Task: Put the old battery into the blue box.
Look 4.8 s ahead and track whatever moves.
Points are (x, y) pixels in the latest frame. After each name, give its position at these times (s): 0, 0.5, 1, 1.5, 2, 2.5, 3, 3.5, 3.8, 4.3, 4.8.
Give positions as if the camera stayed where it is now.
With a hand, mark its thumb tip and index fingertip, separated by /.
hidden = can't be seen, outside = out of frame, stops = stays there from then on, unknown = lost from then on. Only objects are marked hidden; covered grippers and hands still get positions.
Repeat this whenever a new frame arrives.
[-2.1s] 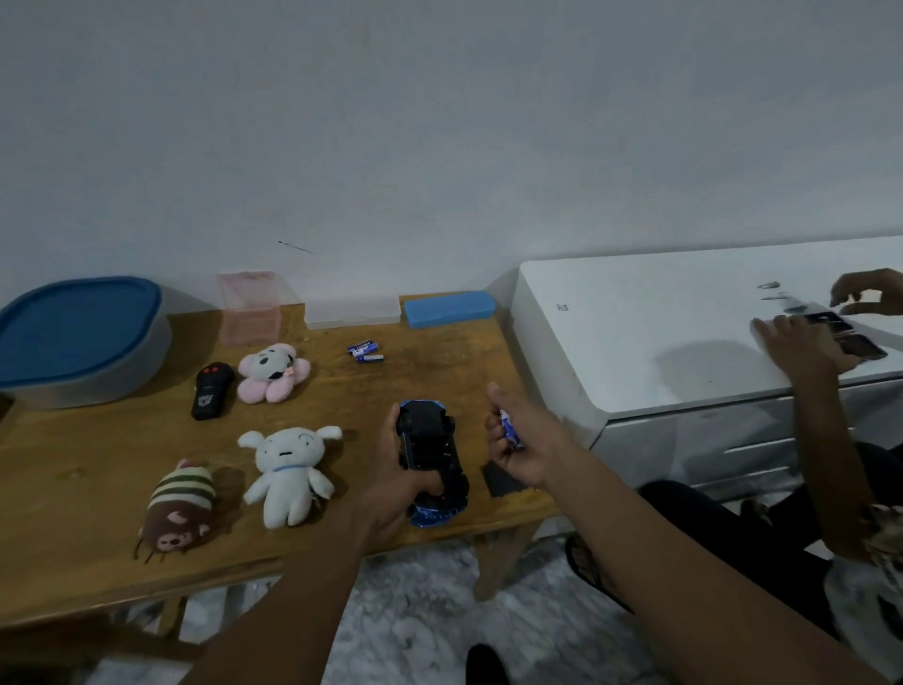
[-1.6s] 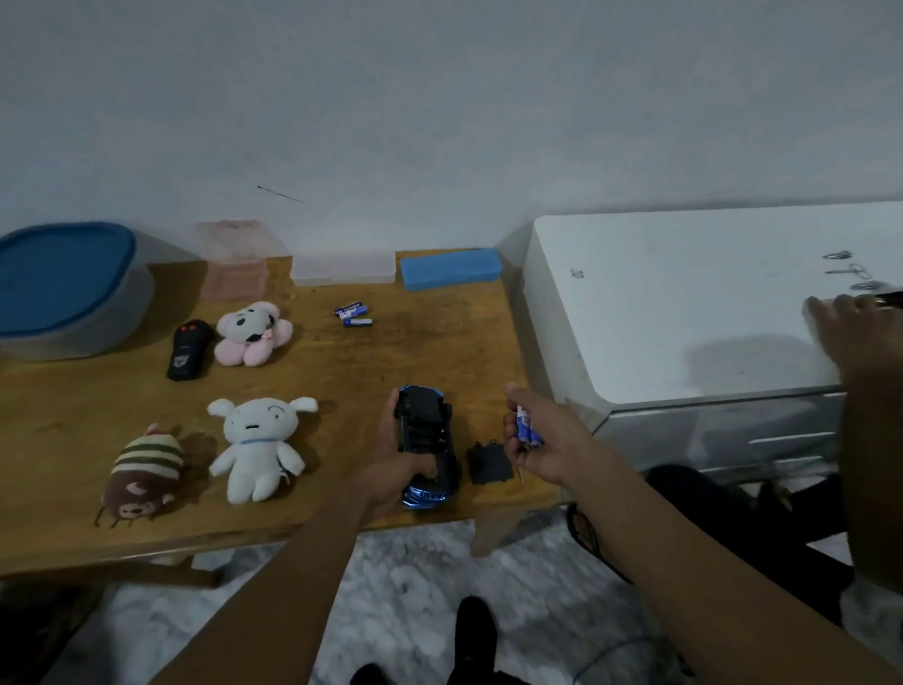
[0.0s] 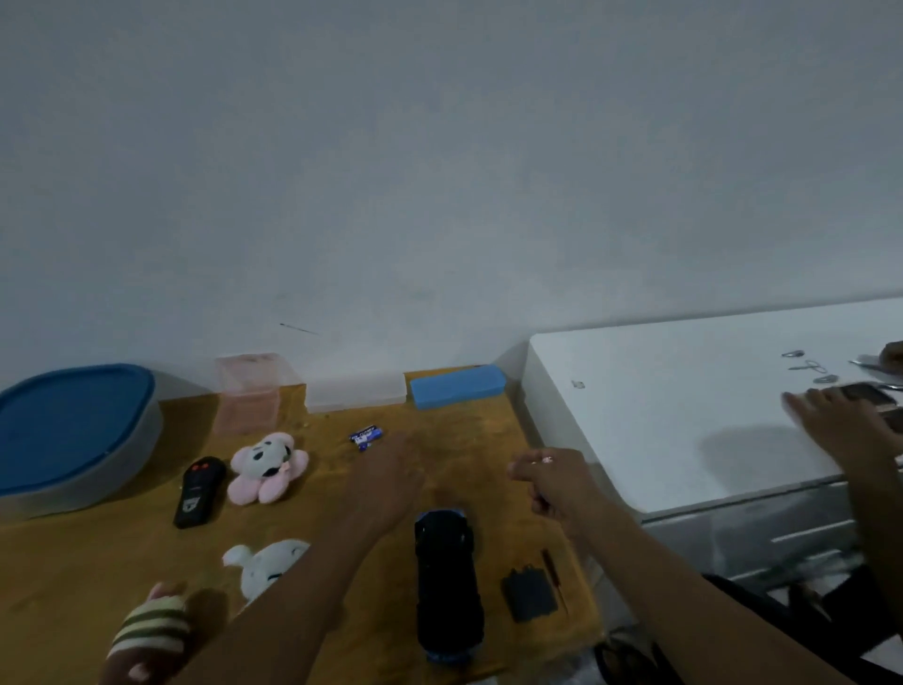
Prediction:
bunch of old blue batteries: (545, 460) (526, 406) (520, 397) (518, 396) (516, 393) (507, 381) (491, 380) (475, 378) (475, 378) hidden hidden
left hand: (415, 464)/(416, 433) (444, 418)/(436, 398) (448, 396)/(451, 364) (456, 382)/(464, 362) (463, 377)/(461, 374) (458, 354)/(452, 356) (456, 355)/(453, 352) (457, 357)/(452, 356) (454, 367)/(456, 360) (421, 395)/(429, 376) (417, 425)/(422, 402)
right hand: (509, 472)/(515, 469) (501, 403)/(509, 408) (503, 395)/(508, 391) (500, 392)/(502, 388) (499, 389)/(501, 388) (499, 388)/(498, 389) (482, 381)/(467, 364) (481, 381)/(481, 358) (487, 372)/(484, 360) (485, 401)/(481, 385) (494, 406)/(493, 393)

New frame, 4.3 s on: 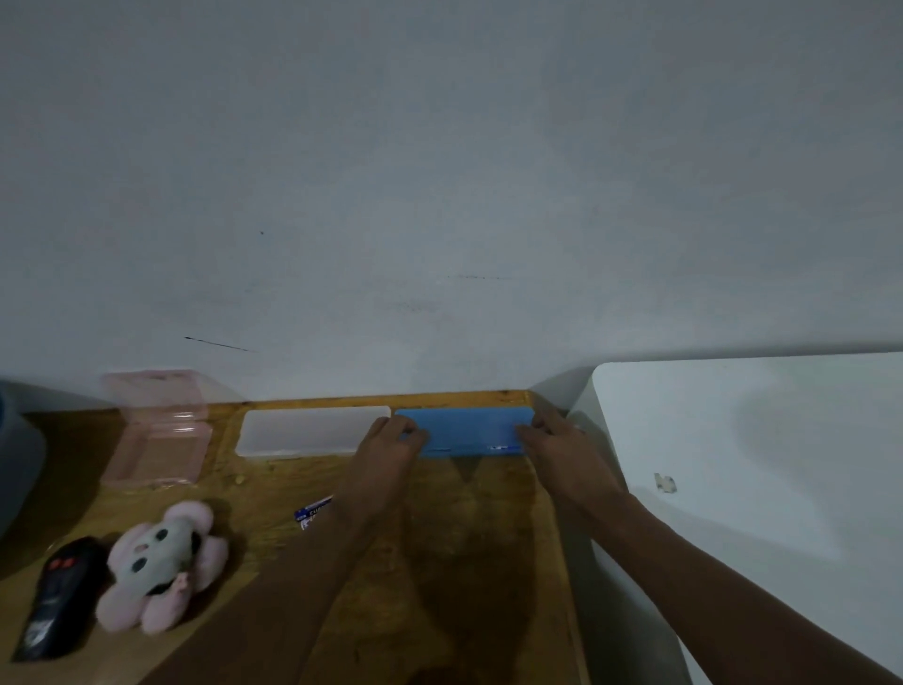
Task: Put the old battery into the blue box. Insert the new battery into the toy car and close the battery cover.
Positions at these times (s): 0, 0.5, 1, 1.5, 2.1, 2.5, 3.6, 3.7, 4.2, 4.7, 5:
black and blue toy car: outside outside outside outside outside outside (307, 628) (300, 611) (274, 509) (287, 493) (293, 493)
left hand: (411, 456)/(427, 422) (402, 499)/(412, 464) (424, 474)/(431, 428) outside/(385, 629) outside outside outside outside (198, 623)/(171, 486) (200, 585)/(180, 454) (209, 600)/(181, 462)
right hand: (510, 470)/(507, 436) (523, 473)/(524, 448) (508, 469)/(515, 440) (485, 655)/(491, 603) outside outside outside outside/(268, 665) (309, 546)/(312, 526) (314, 554)/(309, 530) (304, 566)/(300, 536)

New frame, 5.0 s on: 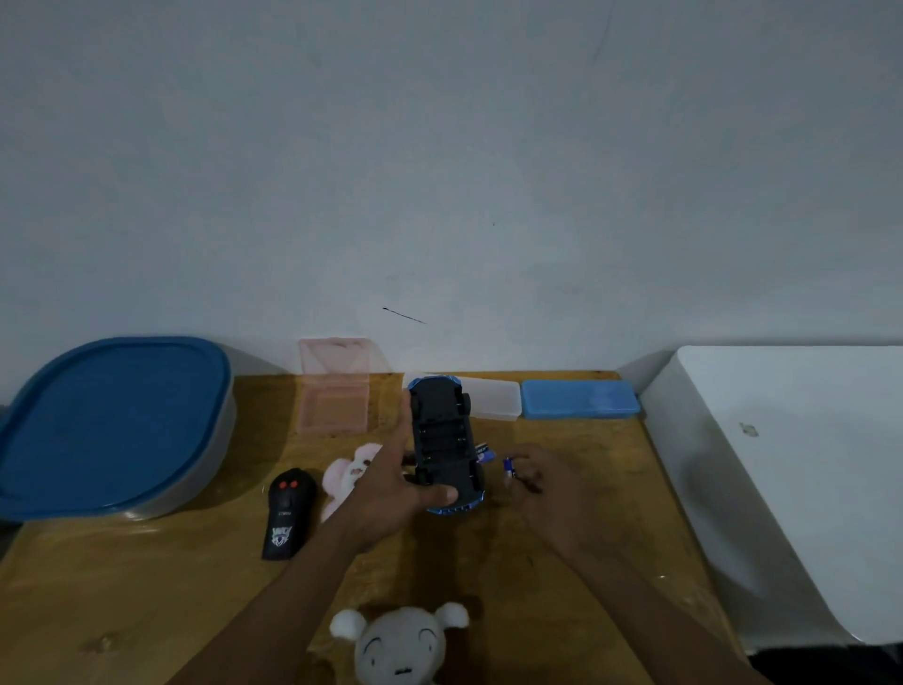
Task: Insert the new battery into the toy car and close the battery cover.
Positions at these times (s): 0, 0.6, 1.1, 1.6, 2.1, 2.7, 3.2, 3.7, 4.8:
black and blue toy car: (444, 443) (439, 433) (446, 429) (447, 430) (440, 422) (424, 415) (439, 420) (439, 420) (423, 414)
blue AA battery: (509, 466) (503, 412) (462, 407) (443, 417) (436, 408) (420, 401) (433, 407) hidden (420, 400)
blue AA battery: (487, 458) (487, 458) (487, 458) (487, 458) (487, 458) (480, 474) (446, 399) hidden (422, 411)
left hand: (454, 491)/(415, 393) (451, 478)/(406, 381) (460, 473)/(420, 382) (458, 480)/(418, 379) (448, 474)/(419, 388) (438, 462)/(410, 383) (454, 467)/(418, 378) (450, 466)/(413, 375) (433, 458)/(415, 388)
right hand: (507, 475)/(501, 454) (502, 412)/(495, 402) (476, 392)/(482, 398) (461, 407)/(465, 414) (477, 395)/(484, 399) (476, 465)/(474, 448) (446, 399)/(441, 382) (442, 452)/(430, 427) (468, 445)/(463, 432)

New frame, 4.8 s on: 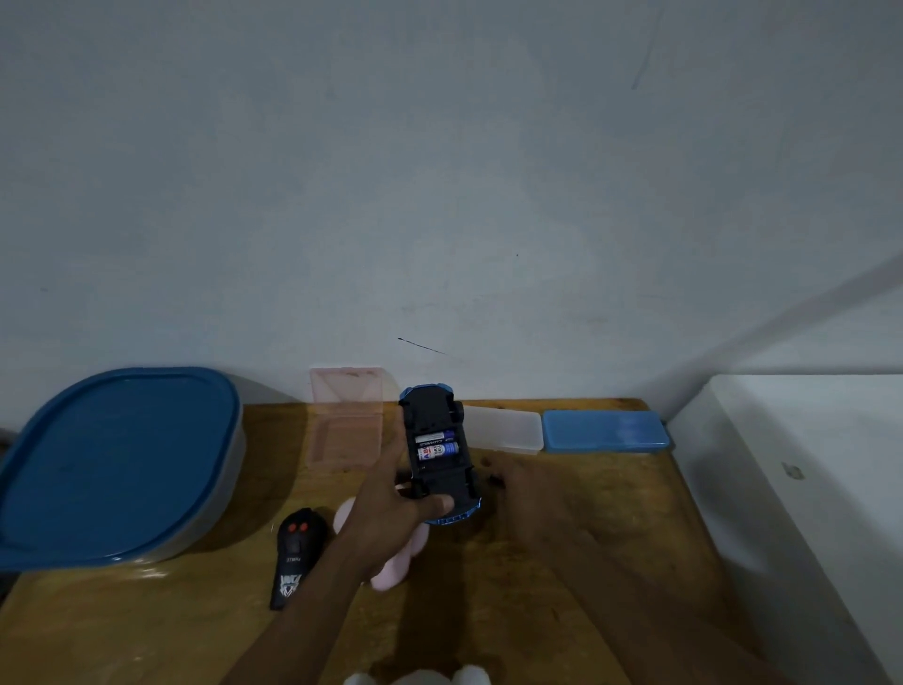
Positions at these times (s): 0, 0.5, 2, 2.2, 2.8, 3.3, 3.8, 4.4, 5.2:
black and blue toy car: (439, 453) (445, 445) (477, 505) (521, 548) outside outside outside outside outside
blue AA battery: (435, 438) (441, 430) (472, 481) (516, 523) outside outside outside outside hidden
blue AA battery: (437, 451) (445, 445) (478, 510) (534, 567) outside outside outside outside hidden
blue AA battery: (495, 482) (461, 447) (476, 515) (524, 563) outside outside outside outside hidden
left hand: (449, 504)/(430, 426) (460, 489)/(427, 406) (484, 545)/(463, 443) (527, 593)/(495, 470) outside outside outside outside outside/(651, 681)
right hand: (485, 485)/(480, 469) (470, 421)/(477, 432) (503, 481)/(499, 470) (549, 520)/(542, 505) outside outside outside outside outside

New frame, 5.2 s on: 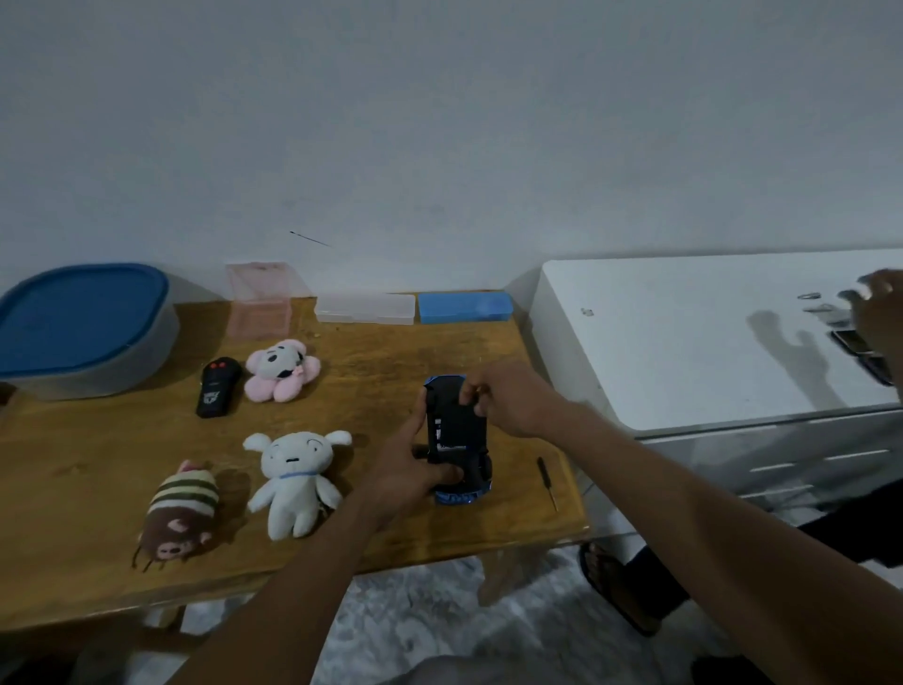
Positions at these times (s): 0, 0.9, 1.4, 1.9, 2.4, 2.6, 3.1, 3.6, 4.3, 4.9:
black and blue toy car: (456, 438) (451, 423) (452, 416) (453, 415) (453, 417) (454, 419) (458, 432) (485, 444) (480, 469) (484, 422)
black battery cover: (457, 421) (451, 413) (451, 410) (453, 411) (453, 412) (452, 414) (456, 428) (484, 441) (480, 466) (484, 419)
small black screwdriver: (547, 482) (547, 482) (547, 482) (547, 482) (547, 482) (547, 482) (547, 482) (547, 482) (542, 418) (538, 361)
left hand: (460, 476)/(426, 388) (452, 458)/(418, 370) (454, 454)/(421, 363) (455, 455)/(420, 362) (456, 459)/(417, 364) (457, 462)/(418, 366) (465, 474)/(429, 380) (479, 451)/(457, 388) (474, 478)/(448, 424) (479, 430)/(453, 372)
right hand: (479, 402)/(463, 401) (467, 390)/(450, 387) (456, 394)/(448, 380) (457, 393)/(448, 377) (457, 393)/(456, 382) (458, 396)/(456, 391) (474, 408)/(472, 385) (499, 434)/(510, 413) (548, 460)/(552, 464) (543, 348)/(547, 328)

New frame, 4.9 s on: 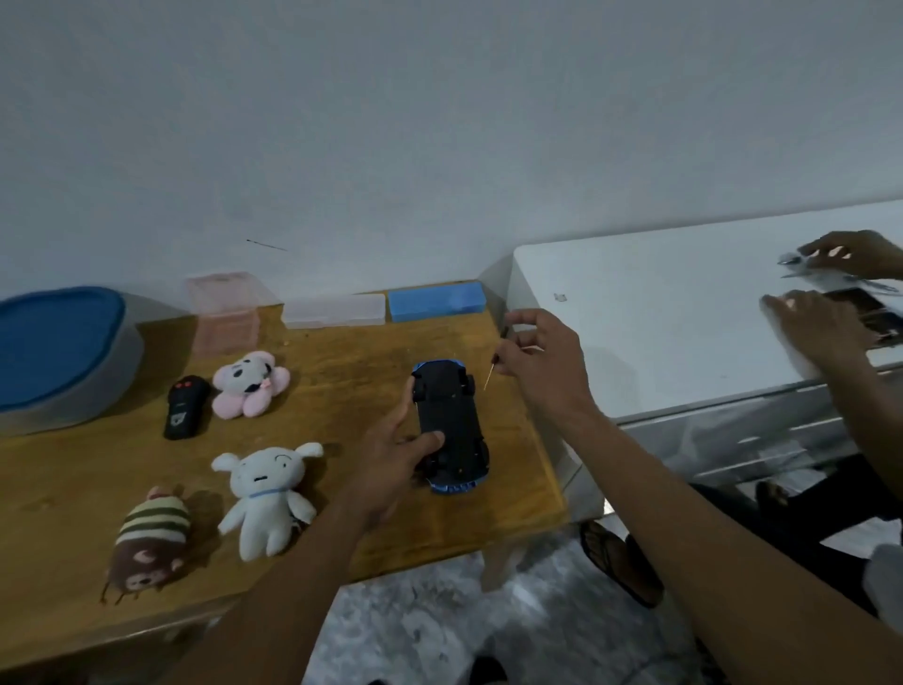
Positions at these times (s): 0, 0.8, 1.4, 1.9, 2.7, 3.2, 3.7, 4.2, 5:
black and blue toy car: (449, 425) (441, 384) (438, 393) (435, 404) (439, 404) (441, 407) (440, 408) (438, 414) (440, 421)
black battery cover: (449, 422) (441, 381) (438, 390) (434, 400) (439, 400) (441, 403) (440, 404) (438, 410) (440, 417)
small black screwdriver: (495, 360) (459, 334) (451, 335) (448, 338) (444, 342) (448, 335) (449, 336) (446, 343) (444, 350)
left hand: (443, 435)/(414, 376) (433, 394)/(401, 334) (428, 405)/(401, 341) (423, 414)/(397, 350) (429, 411)/(400, 351) (430, 415)/(403, 352) (430, 414)/(403, 349) (428, 422)/(401, 358) (430, 426)/(403, 363)
right hand: (501, 345)/(505, 324) (473, 318)/(478, 310) (453, 329)/(453, 328) (422, 335)/(445, 339) (443, 329)/(429, 315) (442, 331)/(435, 312) (447, 331)/(442, 310) (442, 337)/(435, 317) (438, 344)/(435, 315)

